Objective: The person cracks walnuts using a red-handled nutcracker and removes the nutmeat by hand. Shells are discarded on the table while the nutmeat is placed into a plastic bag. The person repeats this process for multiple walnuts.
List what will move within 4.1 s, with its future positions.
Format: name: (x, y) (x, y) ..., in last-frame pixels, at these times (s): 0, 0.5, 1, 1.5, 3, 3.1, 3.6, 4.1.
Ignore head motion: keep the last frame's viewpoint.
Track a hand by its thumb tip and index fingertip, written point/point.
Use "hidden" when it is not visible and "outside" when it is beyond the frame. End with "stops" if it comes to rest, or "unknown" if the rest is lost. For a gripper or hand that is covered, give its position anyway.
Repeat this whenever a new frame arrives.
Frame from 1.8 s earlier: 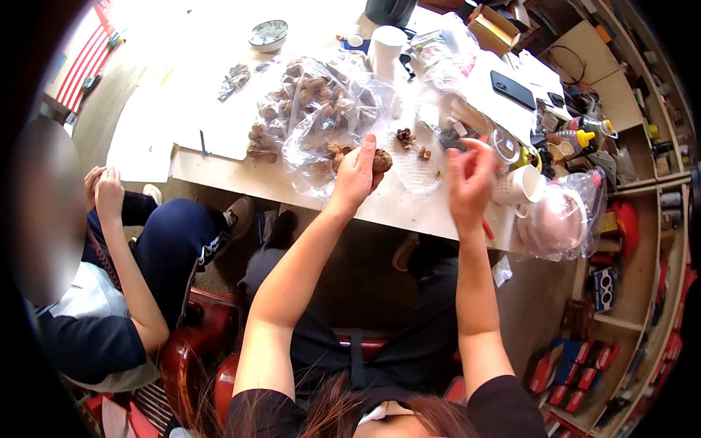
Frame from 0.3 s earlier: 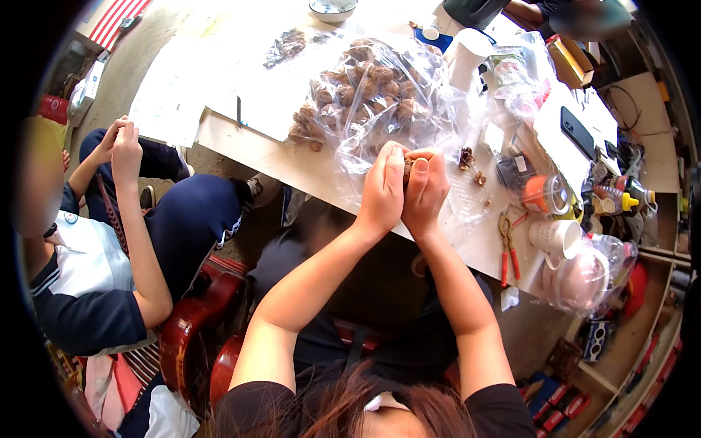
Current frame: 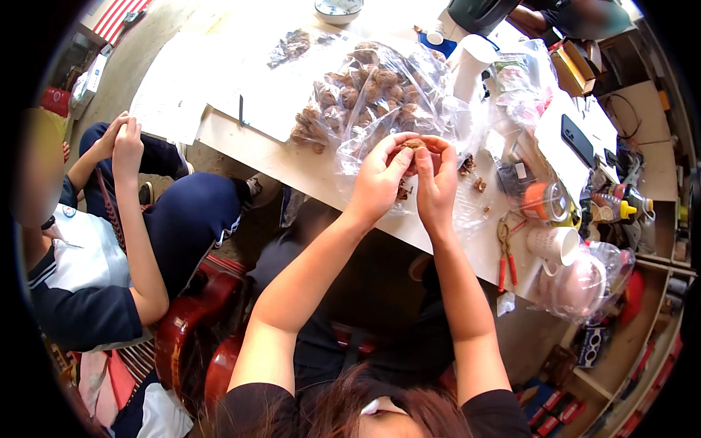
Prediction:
cracked brown walnut: (412, 149) (404, 143) (405, 151) (401, 143) (423, 162) (423, 162) (425, 146) (431, 156)
left hand: (406, 145)/(417, 138) (396, 140)/(405, 133) (401, 153)/(400, 139) (383, 132)/(402, 145) (418, 157)/(416, 160) (414, 156)/(415, 161) (407, 148)/(407, 137) (435, 161)/(423, 157)
right hand: (419, 150)/(418, 141) (411, 153)/(413, 135) (411, 160)/(411, 140) (419, 160)/(411, 140) (430, 155)/(428, 160) (433, 157)/(428, 162) (445, 145)/(429, 140) (456, 152)/(440, 154)

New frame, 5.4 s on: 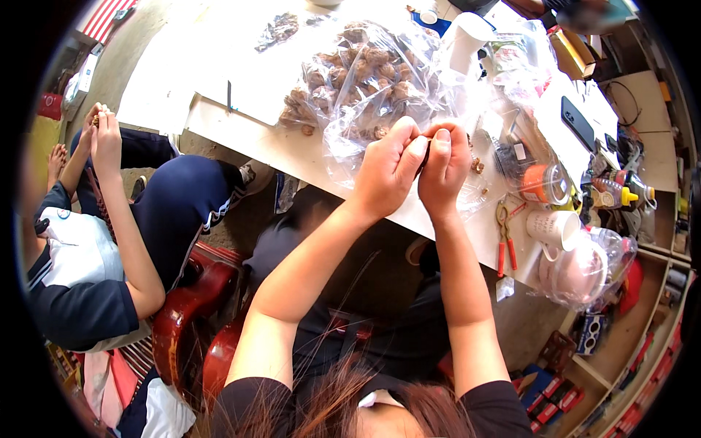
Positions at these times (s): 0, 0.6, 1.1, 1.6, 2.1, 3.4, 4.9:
cracked brown walnut: (427, 142) (418, 154) (426, 129) hidden hidden (423, 144) (405, 139)
left hand: (418, 139)/(417, 149) (399, 134)/(402, 149) (416, 132)/(417, 117) (421, 126)/(419, 132) (410, 122)/(415, 135) (404, 124)/(407, 137) (393, 113)/(408, 130)
right hand: (439, 131)/(427, 136) (441, 142)/(428, 141) (449, 127)/(436, 120) (439, 121)/(430, 128) (423, 130)/(425, 126) (412, 133)/(417, 137) (401, 138)/(409, 124)

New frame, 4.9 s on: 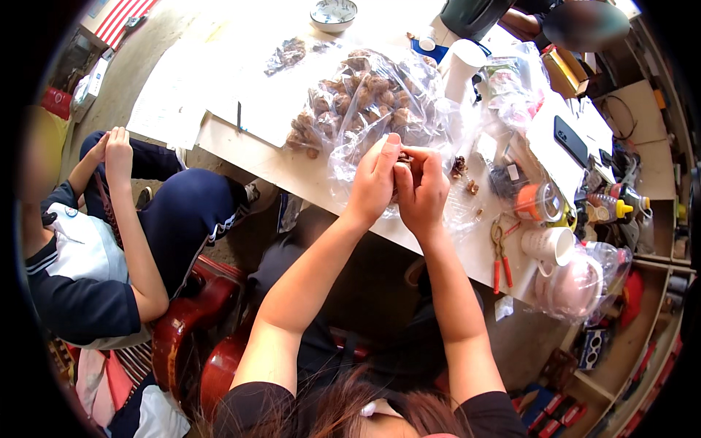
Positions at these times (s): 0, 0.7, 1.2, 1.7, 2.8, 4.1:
cracked brown walnut: (403, 162) (394, 156) (407, 160) (400, 157) (400, 159) (417, 173)
left hand: (392, 138)/(406, 153) (377, 133)/(408, 152) (392, 136)/(410, 157) (384, 136)/(407, 158) (387, 138)/(409, 154) (407, 156)/(406, 166)
right hand: (399, 161)/(407, 149) (434, 153)/(423, 155) (417, 150)/(410, 155) (407, 155)/(412, 156) (428, 156)/(420, 152) (420, 168)/(425, 169)

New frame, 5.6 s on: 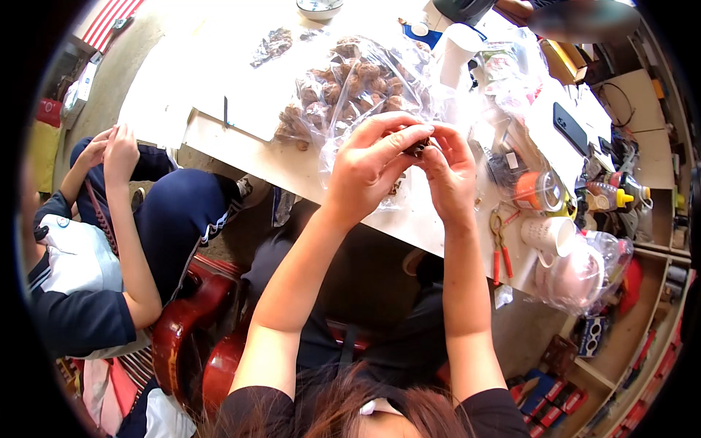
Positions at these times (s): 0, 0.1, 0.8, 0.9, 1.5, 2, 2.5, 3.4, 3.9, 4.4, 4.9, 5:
cracked brown walnut: (416, 145) (415, 142) (419, 142) (412, 145) (411, 147) (413, 150) (413, 152) (410, 158) (410, 149) (410, 146) stops
left hand: (407, 154)/(426, 130) (406, 152)/(422, 125) (409, 153)/(419, 127) (405, 154)/(417, 130) (402, 156)/(416, 134) (404, 158)/(419, 138) (402, 159)/(416, 138) (401, 166)/(413, 145) (401, 157)/(411, 135) (402, 158)/(410, 134) (404, 158)/(411, 129) (404, 155)/(411, 125)
right hand: (425, 147)/(425, 124) (422, 148)/(419, 123) (417, 152)/(420, 127) (413, 154)/(415, 127) (415, 158)/(411, 134) (420, 158)/(411, 137) (419, 160)/(410, 138) (419, 166)/(409, 146) (413, 153)/(407, 138) (414, 148)/(406, 137) stops

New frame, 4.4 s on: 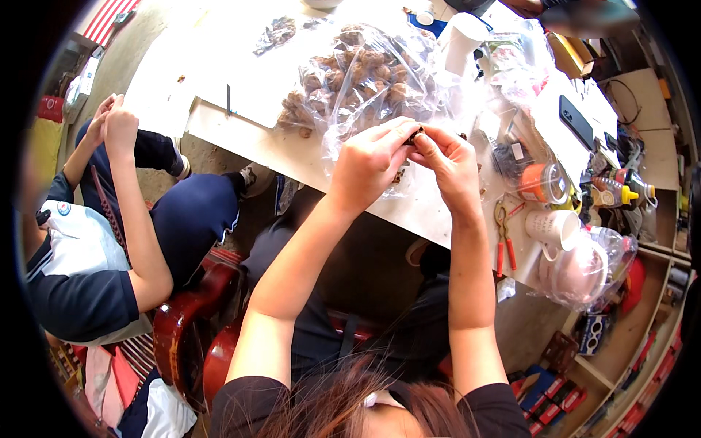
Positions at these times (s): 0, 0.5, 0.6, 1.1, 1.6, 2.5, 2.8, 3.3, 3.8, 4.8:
cracked brown walnut: (414, 135) (412, 137) (412, 132) (419, 128) (414, 123) (425, 123) (426, 127) (423, 128) (432, 139) (438, 140)
left hand: (406, 146)/(415, 123) (408, 146)/(416, 118) (409, 143)/(416, 113) (417, 145)/(416, 103) (408, 134)/(416, 100) (405, 131)/(412, 110) (406, 133)/(413, 116) (406, 133)/(410, 115) (414, 142)/(421, 128) (426, 142)/(429, 128)
right hand: (419, 136)/(410, 126) (420, 136)/(410, 123) (421, 133)/(410, 120) (439, 123)/(417, 147) (422, 127)/(424, 109) (418, 139)/(427, 110) (415, 141)/(428, 119) (447, 117)/(421, 122) (444, 125)/(427, 139) (465, 118)/(429, 132)

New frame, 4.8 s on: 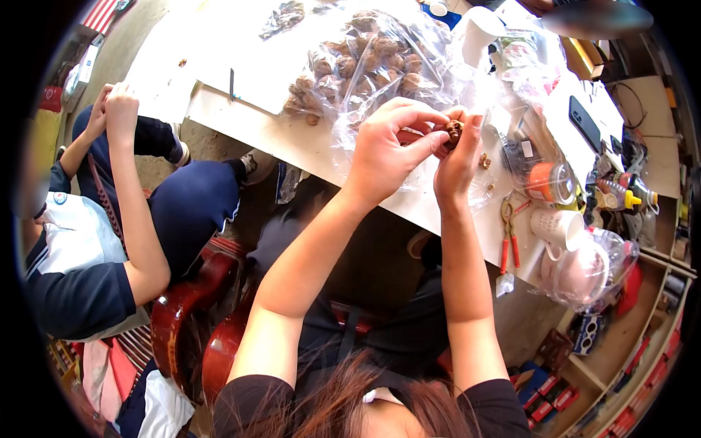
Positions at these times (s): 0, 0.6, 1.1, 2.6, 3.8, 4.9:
cracked brown walnut: (452, 134) (448, 136) (447, 137) (434, 121) (429, 120) (435, 117)
left hand: (441, 135)/(444, 121) (435, 136)/(438, 126) (422, 123)/(431, 120) (424, 140)/(435, 104) (416, 130)/(428, 101) (424, 129)/(423, 116)
right hand: (480, 112)/(443, 124) (471, 120)/(439, 138) (473, 118)/(438, 134) (437, 133)/(441, 109) (430, 131)/(431, 106) (433, 124)/(436, 102)

